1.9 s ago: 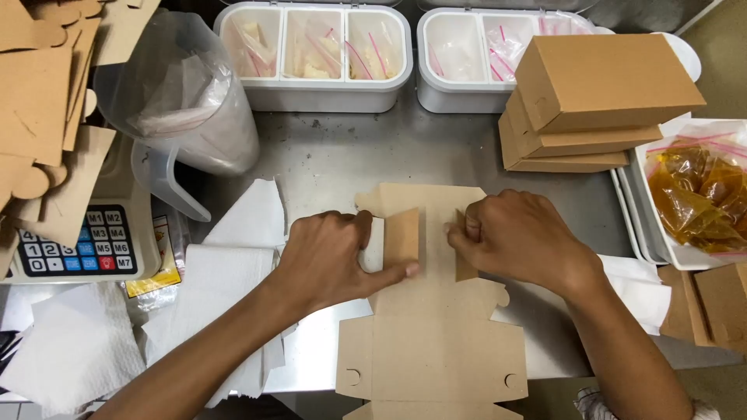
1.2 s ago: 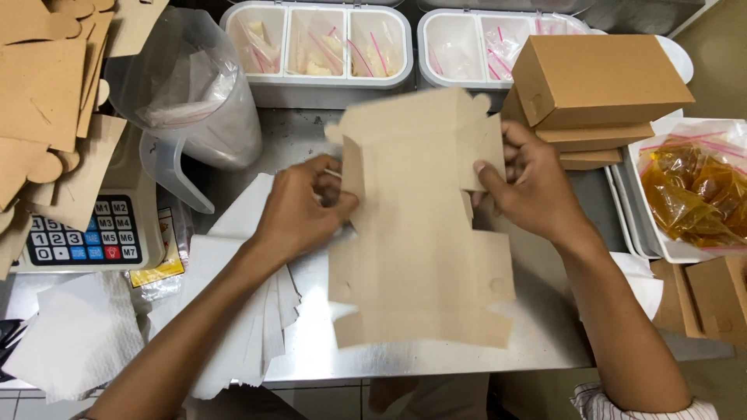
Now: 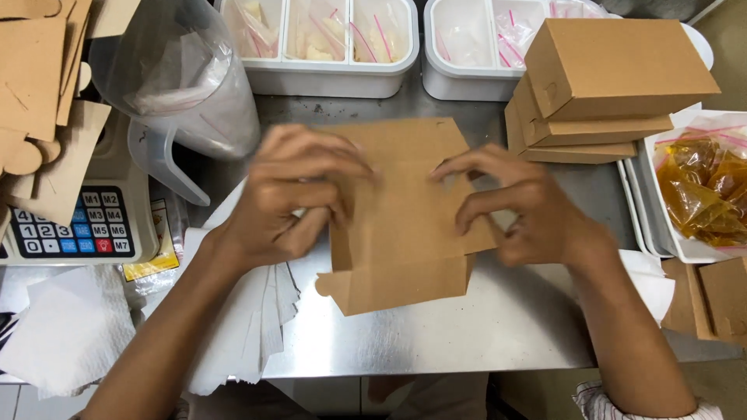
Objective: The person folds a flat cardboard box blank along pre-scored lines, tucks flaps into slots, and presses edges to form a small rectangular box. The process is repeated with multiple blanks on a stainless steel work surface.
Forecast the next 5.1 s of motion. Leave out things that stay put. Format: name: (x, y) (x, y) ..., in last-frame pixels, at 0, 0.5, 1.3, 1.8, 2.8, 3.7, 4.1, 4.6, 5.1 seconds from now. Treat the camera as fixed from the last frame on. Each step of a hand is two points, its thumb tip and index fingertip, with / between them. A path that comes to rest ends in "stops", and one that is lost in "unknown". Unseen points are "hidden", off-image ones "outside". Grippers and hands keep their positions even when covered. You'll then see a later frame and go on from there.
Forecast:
brown cardboard box blank: (403, 216) (369, 206) (362, 207) (363, 206) (371, 211) stops
left hand: (321, 197)/(330, 225) (398, 248)/(380, 223) (394, 251)/(389, 223) (394, 249)/(390, 223) (380, 216)/(374, 197) (429, 305)/(410, 245) stops
right hand: (508, 215)/(466, 235) (410, 235)/(388, 186) (409, 220)/(391, 180) (412, 265)/(390, 176) (408, 214)/(396, 172) (417, 264)/(393, 175) (410, 223)/(395, 169) (409, 216)/(398, 172) (415, 260)/(392, 177)

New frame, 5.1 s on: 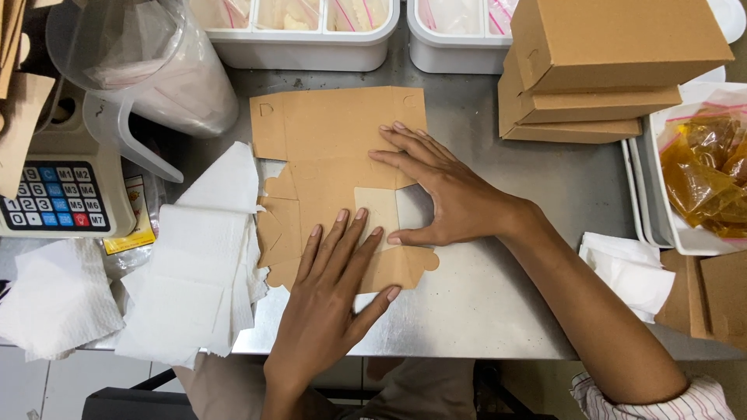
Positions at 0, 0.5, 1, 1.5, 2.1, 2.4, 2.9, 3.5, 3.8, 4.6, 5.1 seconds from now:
brown cardboard box blank: (342, 187) (341, 187) (341, 187) (340, 187) (341, 188) (396, 216) (398, 222) (398, 224) (398, 219) (394, 214) (396, 212)
left hand: (399, 290)/(383, 227) (398, 290)/(382, 229) (397, 289)/(381, 228) (398, 290)/(382, 229) (398, 290)/(371, 224) (424, 335)/(422, 273) (364, 269)/(313, 225) (362, 287)/(362, 248) (338, 272)/(351, 240) (351, 242)/(347, 205) (353, 283)/(354, 212)
right hand: (391, 242)/(368, 155) (389, 214)/(371, 152) (393, 190)/(376, 146) (389, 236)/(371, 154) (394, 195)/(376, 152) (389, 186)/(368, 183) (378, 201)/(361, 197) (378, 210)/(353, 190) (373, 228)/(346, 187) (376, 227)/(353, 188) (373, 228)/(355, 191)

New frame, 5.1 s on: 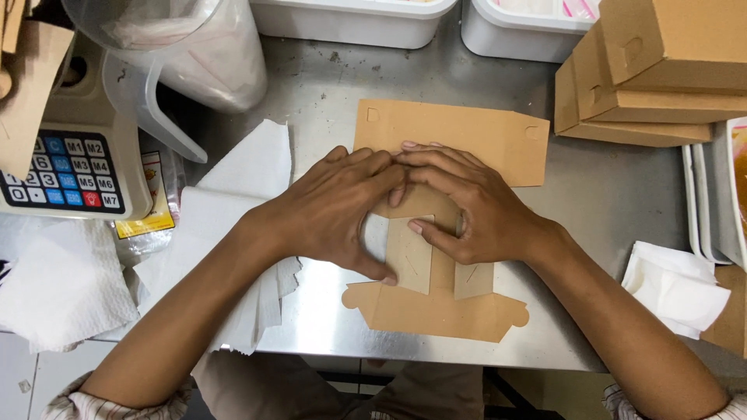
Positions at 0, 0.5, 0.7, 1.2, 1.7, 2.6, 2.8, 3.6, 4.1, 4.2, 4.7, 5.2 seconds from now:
left hand: (390, 285)/(393, 207) (382, 233)/(387, 201) (382, 218)/(388, 201) (389, 255)/(393, 205) (393, 276)/(398, 198) (389, 235)/(393, 203) (390, 244)/(392, 203) (389, 247)/(398, 191) (388, 232)/(394, 202) (391, 242)/(392, 203) (393, 282)/(394, 203) (391, 240)/(399, 196)

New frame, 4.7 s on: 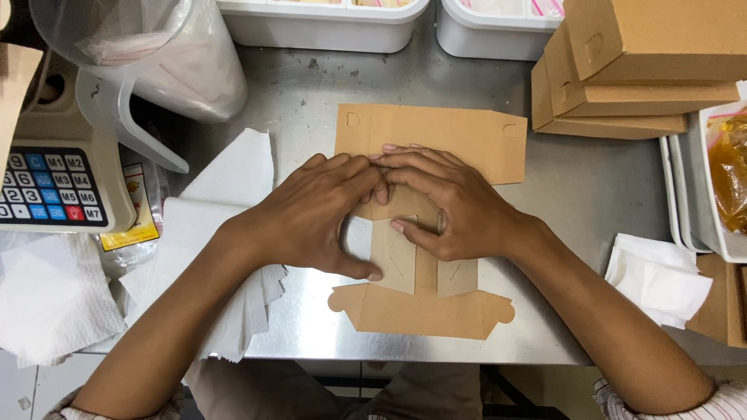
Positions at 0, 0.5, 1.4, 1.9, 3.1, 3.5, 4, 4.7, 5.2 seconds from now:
brown cardboard box blank: (426, 210) (427, 211) (426, 212) (429, 215) (374, 161) (372, 225) (389, 223) (370, 180) (361, 178)
left hand: (377, 283)/(377, 204) (374, 242)/(381, 198) (375, 275)/(385, 197) (380, 256)/(398, 220) (302, 95)/(283, 75) (353, 162)/(360, 139) (369, 184)/(371, 127) (377, 204)/(362, 138) (375, 222)/(359, 132)
right hand: (394, 225)/(377, 185) (396, 225)/(379, 185) (396, 225)/(379, 188) (462, 202)/(407, 208) (450, 183)/(465, 221) (479, 190)/(511, 228) (475, 163)/(491, 153) (428, 216)/(450, 189) (438, 209)/(425, 149)

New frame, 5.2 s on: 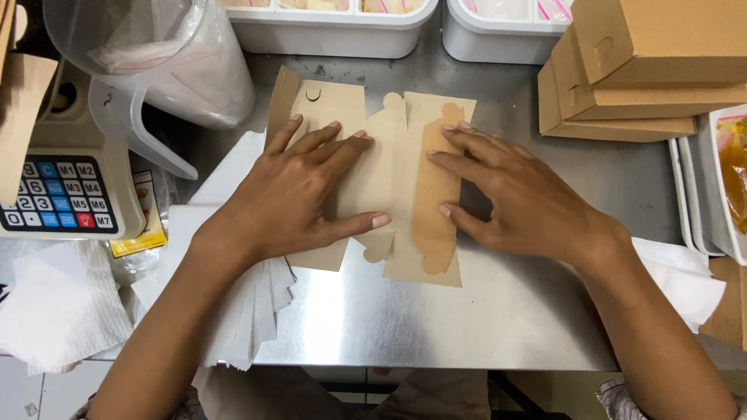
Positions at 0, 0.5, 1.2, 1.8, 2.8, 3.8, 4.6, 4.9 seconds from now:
brown cardboard box blank: (368, 184) (345, 191) stops
right hand: (444, 214)/(431, 154) (426, 209)/(414, 184) (391, 236)/(397, 149) (376, 272)/(386, 159) (433, 201)/(445, 113) (390, 256)/(396, 158) (435, 197)/(434, 129) (433, 199)/(431, 134)

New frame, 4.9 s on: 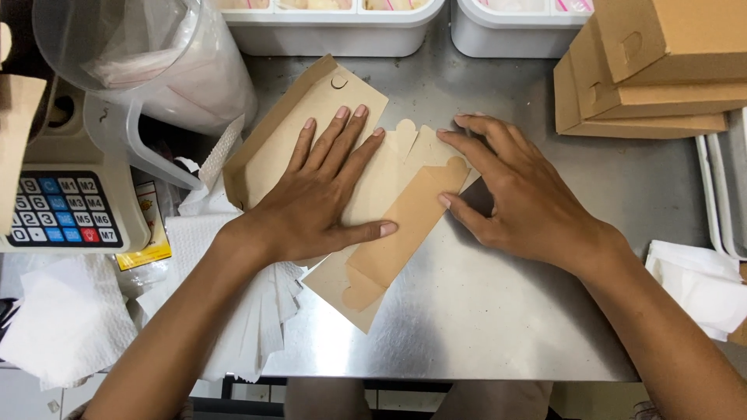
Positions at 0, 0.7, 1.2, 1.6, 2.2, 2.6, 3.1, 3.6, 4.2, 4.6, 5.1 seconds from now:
brown cardboard box blank: (350, 190) (349, 190) (350, 189) (351, 190) (352, 191) (354, 192) (362, 197) (352, 189) (382, 91) (367, 167) (352, 167)
left hand: (394, 230)/(382, 131) (391, 219)/(384, 132) (390, 217)/(383, 131) (390, 218)/(383, 131) (382, 207)/(384, 133) (384, 227)/(385, 133) (410, 261)/(380, 126) (392, 180)/(380, 99) (349, 159)/(328, 118) (400, 215)/(419, 171) (422, 245)/(438, 160)
right hand: (444, 202)/(440, 134) (381, 280)/(386, 186) (423, 230)/(428, 144) (450, 198)/(455, 122) (389, 271)/(388, 185) (395, 278)/(391, 212) (483, 255)/(467, 255) (440, 238)/(418, 224) (507, 145)/(529, 119) (479, 187)/(485, 183) (464, 189)/(464, 180)

